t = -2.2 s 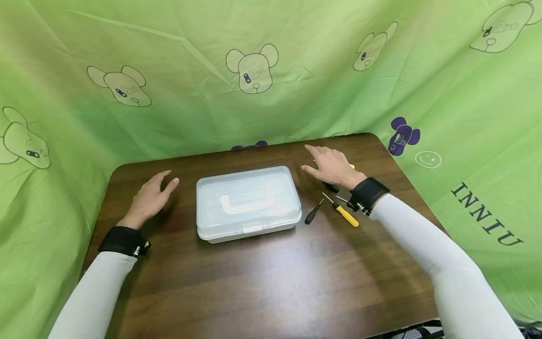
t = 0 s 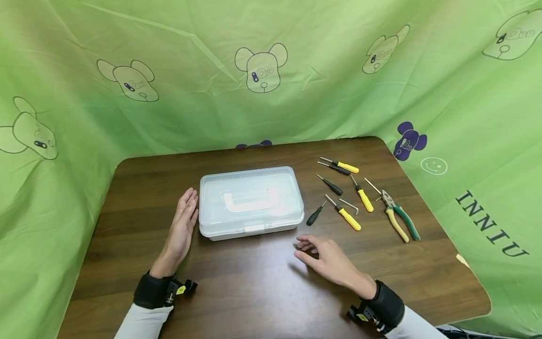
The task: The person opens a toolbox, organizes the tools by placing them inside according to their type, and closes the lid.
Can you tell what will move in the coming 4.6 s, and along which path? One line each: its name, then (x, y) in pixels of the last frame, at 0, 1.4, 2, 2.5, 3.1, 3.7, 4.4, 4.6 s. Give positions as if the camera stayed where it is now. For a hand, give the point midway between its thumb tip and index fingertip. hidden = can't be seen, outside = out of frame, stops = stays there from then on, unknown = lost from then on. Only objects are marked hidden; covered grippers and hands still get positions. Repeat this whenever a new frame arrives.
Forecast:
left hand: (195, 195) (208, 195) stops
right hand: (301, 247) (259, 236) (259, 232) (259, 232) (259, 233) (260, 233) (260, 237) (260, 239)

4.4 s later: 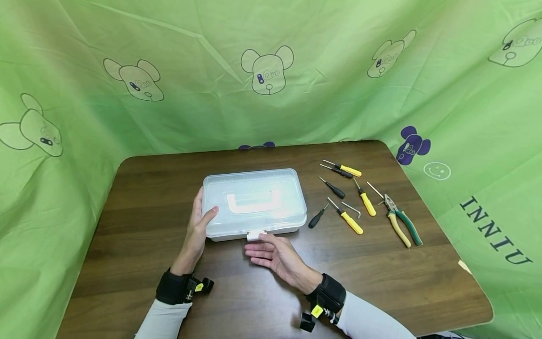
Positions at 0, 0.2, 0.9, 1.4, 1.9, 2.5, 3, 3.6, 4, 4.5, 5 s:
right hand: (262, 238) (262, 241) (271, 248) (295, 247) (316, 230) (297, 210) (294, 206) (293, 206) (294, 203) (293, 192) (293, 180)

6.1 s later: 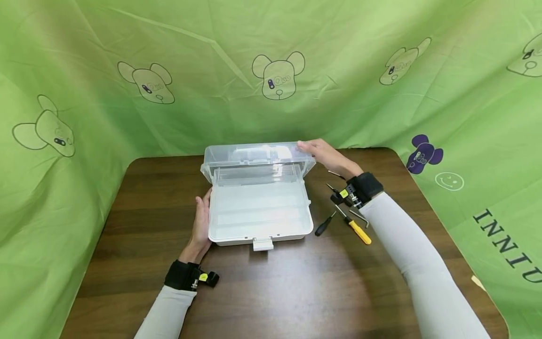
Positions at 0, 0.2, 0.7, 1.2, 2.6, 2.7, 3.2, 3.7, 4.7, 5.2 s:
right hand: (301, 147) (299, 142) (302, 136) (304, 140) (301, 156) (302, 156) (306, 158) (313, 165) (324, 204) (327, 224)

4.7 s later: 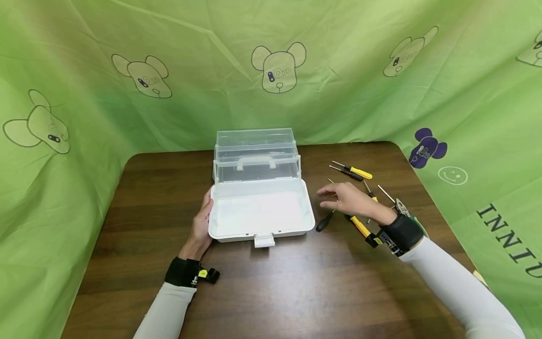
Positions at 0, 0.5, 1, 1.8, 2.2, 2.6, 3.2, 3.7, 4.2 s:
black-handled screwdriver: (326, 220) (326, 220) (327, 221) (325, 222) (324, 223) (326, 221) (327, 199) (317, 168) (287, 138)
right hand: (325, 200) (328, 221) (328, 227) (325, 227) (324, 228) (325, 225) (329, 203) (318, 172) (290, 141)

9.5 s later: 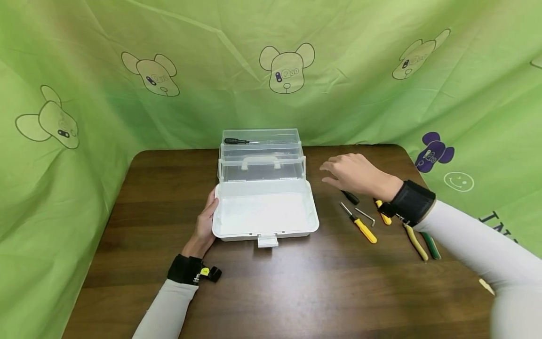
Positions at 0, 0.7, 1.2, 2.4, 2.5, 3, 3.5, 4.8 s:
silver L-shaped hex key: (366, 215) (366, 215) (366, 215) (363, 214) (363, 214) (361, 213) (359, 212) (357, 193)
right hand: (329, 175) (357, 201) (371, 214) (372, 215) (373, 215) (373, 216) (372, 216) (371, 197)

